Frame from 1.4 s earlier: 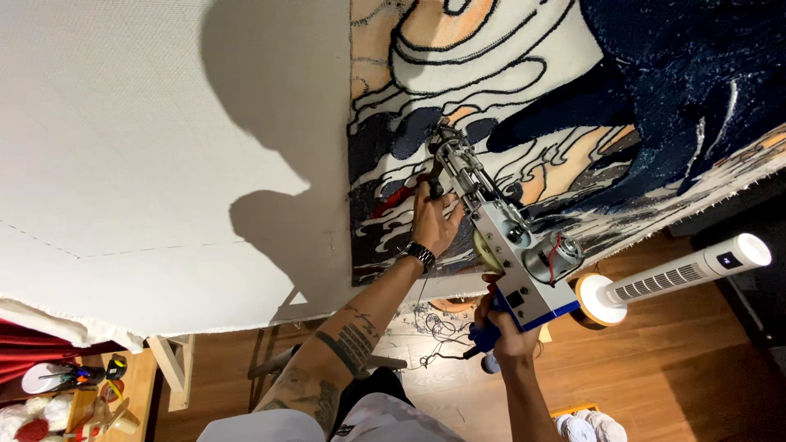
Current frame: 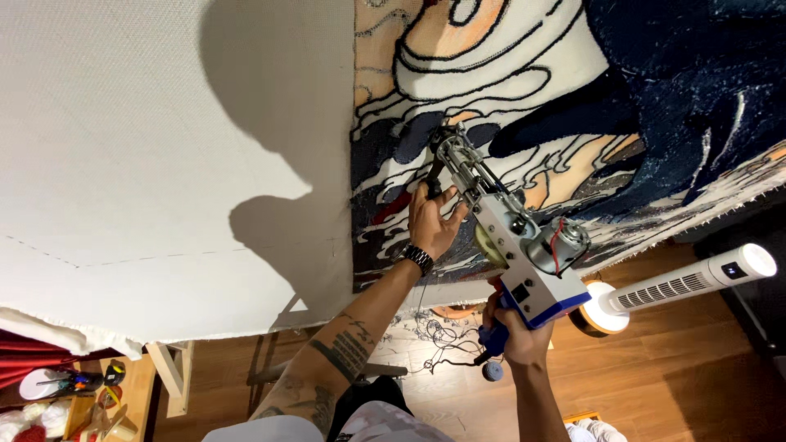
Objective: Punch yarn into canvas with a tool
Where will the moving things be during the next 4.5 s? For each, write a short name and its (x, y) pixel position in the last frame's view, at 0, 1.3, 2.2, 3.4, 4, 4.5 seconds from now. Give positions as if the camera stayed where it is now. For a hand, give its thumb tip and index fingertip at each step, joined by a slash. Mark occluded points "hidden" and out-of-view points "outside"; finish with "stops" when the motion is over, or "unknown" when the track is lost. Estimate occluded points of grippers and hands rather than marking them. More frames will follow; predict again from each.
silver and blue tufting gun: (512, 239) (542, 265) (532, 246) (517, 233) (525, 222) (529, 216)
left hand: (467, 204)/(456, 198) (478, 218)/(474, 214) (471, 213)/(467, 211) (465, 204)/(455, 191) (470, 196)/(454, 178) (476, 189)/(457, 170)
right hand: (499, 311)/(504, 281) (536, 348)/(519, 310) (530, 330)/(513, 296) (504, 299)/(501, 304) (513, 282)/(518, 282) (518, 276)/(522, 279)

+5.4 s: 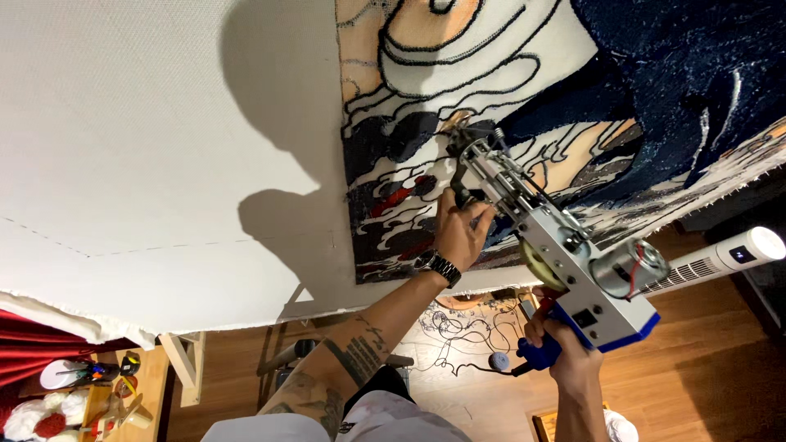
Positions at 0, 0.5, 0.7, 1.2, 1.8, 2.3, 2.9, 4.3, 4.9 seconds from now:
silver and blue tufting gun: (555, 249) (546, 247) (543, 242) (536, 233) (518, 211) (523, 205) (539, 225) (533, 225) (526, 214)
left hand: (493, 212)/(488, 213) (483, 218)/(481, 213) (481, 218)/(480, 215) (479, 216)/(480, 214) (475, 196)/(462, 183) (474, 186)/(458, 166) (484, 202)/(478, 199) (482, 211)/(482, 207) (471, 183)/(466, 182)
right hand: (546, 321)/(535, 290) (541, 316)/(531, 292) (539, 314)/(527, 288) (536, 303)/(533, 279) (512, 276)/(516, 260) (515, 271)/(516, 262) (532, 304)/(529, 278) (535, 296)/(527, 271) (522, 281)/(518, 262)

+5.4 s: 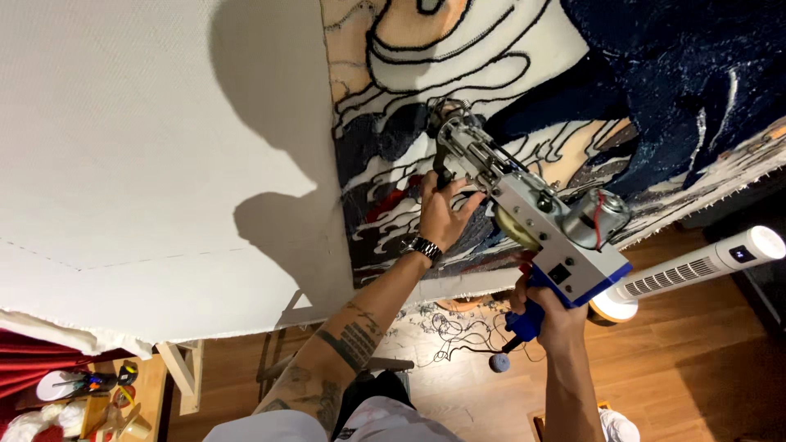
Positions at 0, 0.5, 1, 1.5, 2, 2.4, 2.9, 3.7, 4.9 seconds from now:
silver and blue tufting gun: (531, 215) (547, 242) (561, 252) (573, 256) (569, 263) (554, 262) (540, 252) (527, 232) (537, 231)
left hand: (481, 194)/(467, 179) (484, 219)/(479, 220) (441, 129)/(443, 141) (450, 162)/(447, 150) (430, 125)/(431, 130) (458, 220)/(449, 215) (473, 218)/(465, 214) (455, 201)/(455, 201) (475, 206)/(469, 198)
right hand: (523, 288)/(517, 265) (546, 321)/(544, 284) (557, 330)/(550, 297) (572, 331)/(574, 289) (567, 342)/(568, 309) (555, 338)/(545, 306) (542, 328)/(532, 296) (530, 306)/(518, 276) (540, 304)/(529, 277)

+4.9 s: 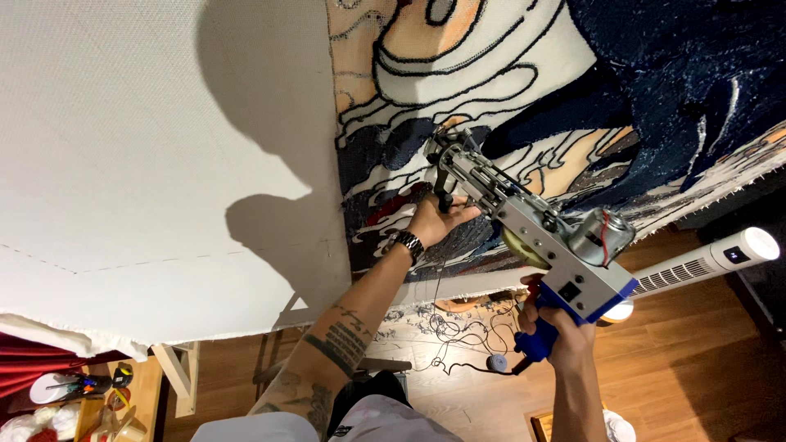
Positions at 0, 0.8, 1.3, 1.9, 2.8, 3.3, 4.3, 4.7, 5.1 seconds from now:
silver and blue tufting gun: (538, 236) (542, 249) (526, 229) (510, 229) (523, 224) (548, 246) (565, 273) (544, 256) (541, 250)
left hand: (475, 210)/(468, 201) (475, 219)/(472, 206) (471, 199)/(464, 191) (456, 189)/(449, 184) (461, 188)/(449, 190) (457, 202)/(449, 201) (491, 236)/(482, 209) (477, 224)/(475, 222) (477, 220)/(471, 225)
right hand: (541, 310)/(530, 283) (546, 327)/(540, 298) (529, 306)/(520, 282) (503, 288)/(509, 301) (521, 293)/(519, 272) (548, 318)/(541, 288) (555, 330)/(554, 319) (543, 321)/(547, 304) (540, 313)/(546, 296)

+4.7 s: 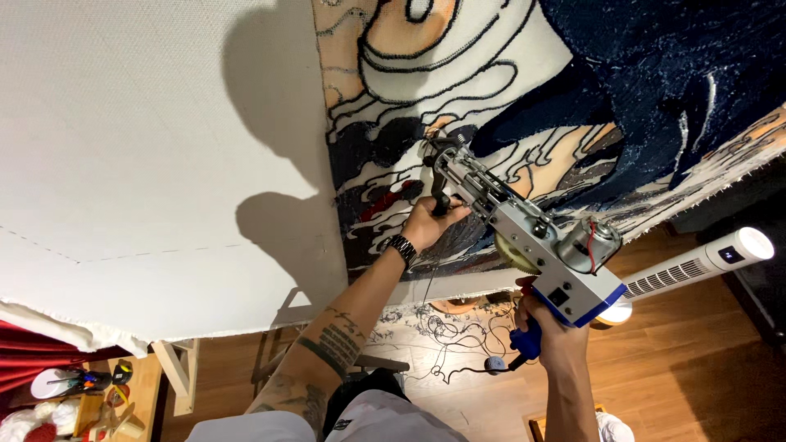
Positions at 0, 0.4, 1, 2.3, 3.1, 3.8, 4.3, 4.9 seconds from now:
silver and blue tufting gun: (529, 239) (526, 234) (512, 213) (543, 238) (569, 252) (546, 244) (538, 237) (528, 225)
left hand: (467, 212)/(465, 211) (467, 208)/(461, 213) (459, 192)/(452, 184) (470, 198)/(462, 196) (492, 209)/(487, 209) (471, 212)/(472, 211) (471, 212)/(471, 210) (470, 202)/(467, 199)
right hand: (526, 299)/(530, 283) (524, 291)/(529, 275) (504, 271)/(509, 267) (540, 306)/(537, 282) (562, 323)/(553, 294) (543, 316)/(538, 294) (537, 306)/(531, 284) (525, 294)/(527, 263)

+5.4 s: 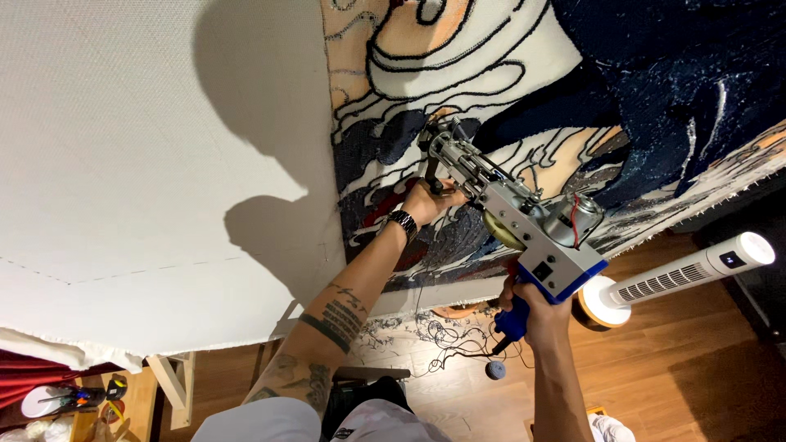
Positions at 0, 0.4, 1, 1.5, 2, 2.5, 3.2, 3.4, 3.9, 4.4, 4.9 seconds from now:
silver and blue tufting gun: (517, 221) (519, 226) (515, 229) (520, 229) (540, 257) (552, 266) (545, 254) (537, 246) (510, 229) (516, 228) (531, 258)
left hand: (463, 192)/(456, 193) (466, 196)/(445, 194) (467, 195)/(467, 195) (462, 197)/(450, 195) (468, 216)/(468, 215) (477, 222)/(475, 220) (470, 224)/(470, 222) (474, 219)/(467, 217) (462, 192)/(457, 194) (443, 193)/(453, 191) (459, 208)/(457, 210)
right hand: (513, 285)/(514, 264) (516, 289)/(514, 269) (507, 285)/(502, 279) (516, 296)/(516, 271) (540, 327)/(536, 298) (550, 339)/(543, 305) (545, 331)/(542, 295) (537, 324)/(529, 292) (505, 300)/(502, 276) (508, 298)/(501, 274) (528, 328)/(513, 297)

